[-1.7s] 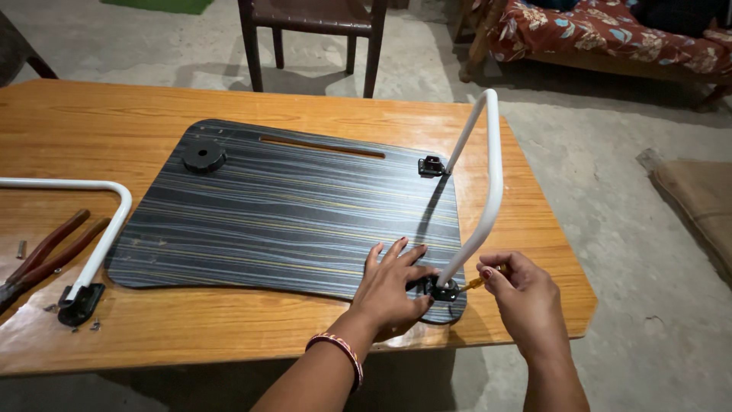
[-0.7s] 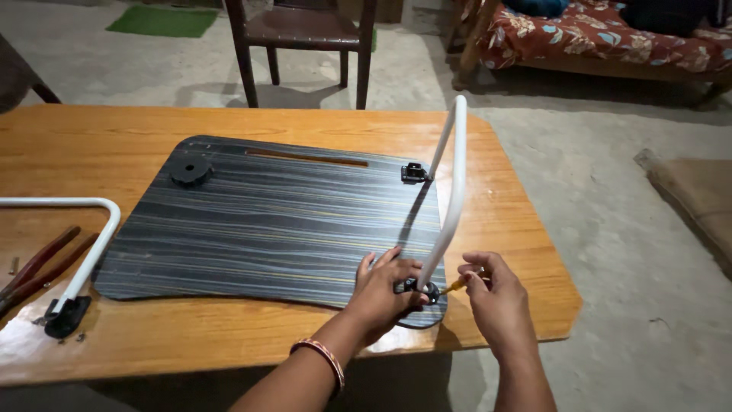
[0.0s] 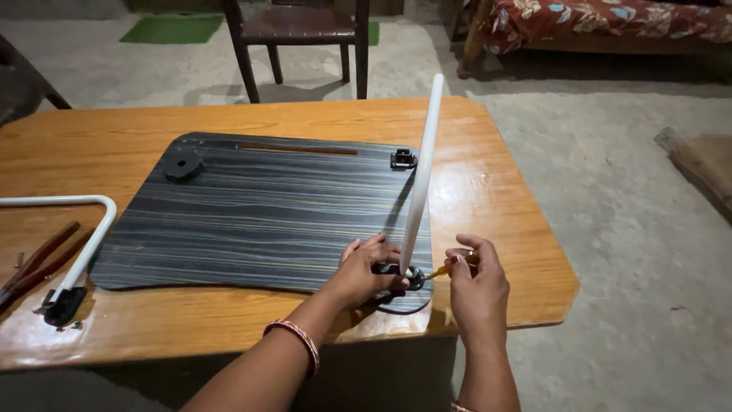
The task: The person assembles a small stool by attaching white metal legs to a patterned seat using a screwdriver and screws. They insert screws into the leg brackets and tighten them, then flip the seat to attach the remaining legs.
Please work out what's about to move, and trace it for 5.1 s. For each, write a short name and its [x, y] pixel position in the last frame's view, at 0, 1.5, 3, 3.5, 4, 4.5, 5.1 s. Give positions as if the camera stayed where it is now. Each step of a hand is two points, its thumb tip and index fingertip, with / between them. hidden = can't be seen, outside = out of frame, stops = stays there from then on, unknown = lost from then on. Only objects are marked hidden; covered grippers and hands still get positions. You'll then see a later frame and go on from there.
white U-shaped metal leg: [428, 143] [446, 138] [472, 138] [485, 142] [473, 139] [459, 140] [456, 133]
left hand: [406, 283]/[402, 259] [411, 280]/[413, 259] [476, 221]/[456, 244] [432, 244]/[442, 217] [365, 240]/[359, 207] [366, 254]/[364, 214] [368, 269]/[368, 224]
right hand: [460, 255]/[459, 236] [457, 249]/[455, 235] [423, 277]/[427, 260] [420, 269]/[422, 258] [412, 261]/[414, 255] stops

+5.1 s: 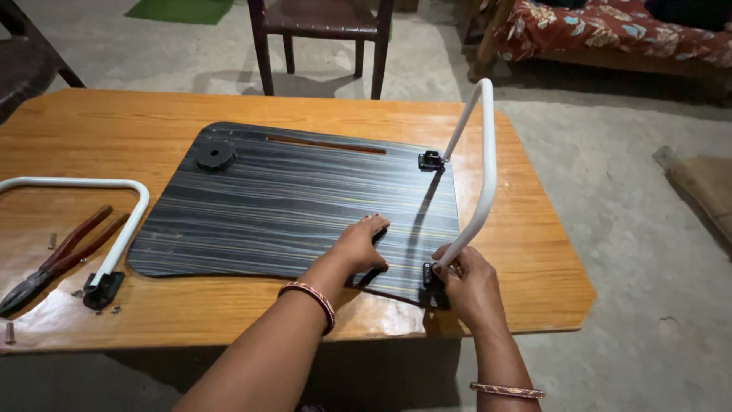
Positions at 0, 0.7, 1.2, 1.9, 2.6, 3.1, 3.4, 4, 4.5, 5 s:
yellow-handled screwdriver: hidden hidden [483, 263] [481, 265] [479, 268] [477, 265] stops
white U-shaped metal leg: [489, 140] [471, 142] [474, 136] [492, 147] [487, 138] stops
left hand: [386, 268]/[387, 223] [422, 285]/[430, 251] [440, 274]/[447, 263] [433, 270]/[441, 261] [426, 288]/[440, 255] [427, 314]/[426, 248] stops
right hand: [436, 267]/[439, 255] [481, 262]/[478, 244] [502, 244]/[500, 235] [456, 255]/[447, 246] [490, 247]/[493, 235] [487, 246]/[484, 238] [483, 245]/[480, 237] [472, 246]/[483, 242] [474, 251]/[472, 241] [470, 248]/[481, 236]

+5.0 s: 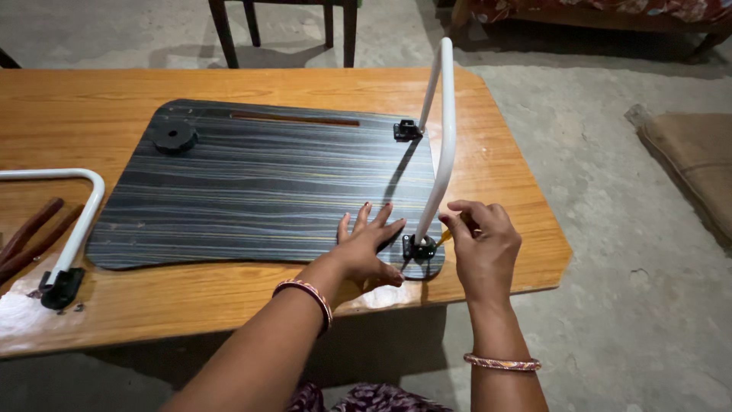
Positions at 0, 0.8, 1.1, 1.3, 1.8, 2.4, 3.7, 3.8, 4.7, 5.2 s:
yellow-handled screwdriver: [446, 235] [448, 230] [486, 188] [490, 157] [534, 112] [594, 62] outside outside hidden hidden
white U-shaped metal leg: [448, 105] [448, 105] [448, 105] [448, 105] [406, 63] [378, 74] [362, 46] stops
left hand: [403, 287]/[405, 220] [396, 273]/[400, 222] [384, 166]/[383, 157] [399, 109]/[401, 120] [415, 112]/[417, 106] [380, 128]/[370, 125] [279, 22]/[275, 27] [266, 27]/[259, 27] outside outside
right hand: [443, 217]/[453, 204] [458, 222]/[459, 204] [510, 159]/[510, 142] [502, 113]/[500, 98] [539, 60]/[531, 50] [576, 12]/[551, 10] outside outside unknown

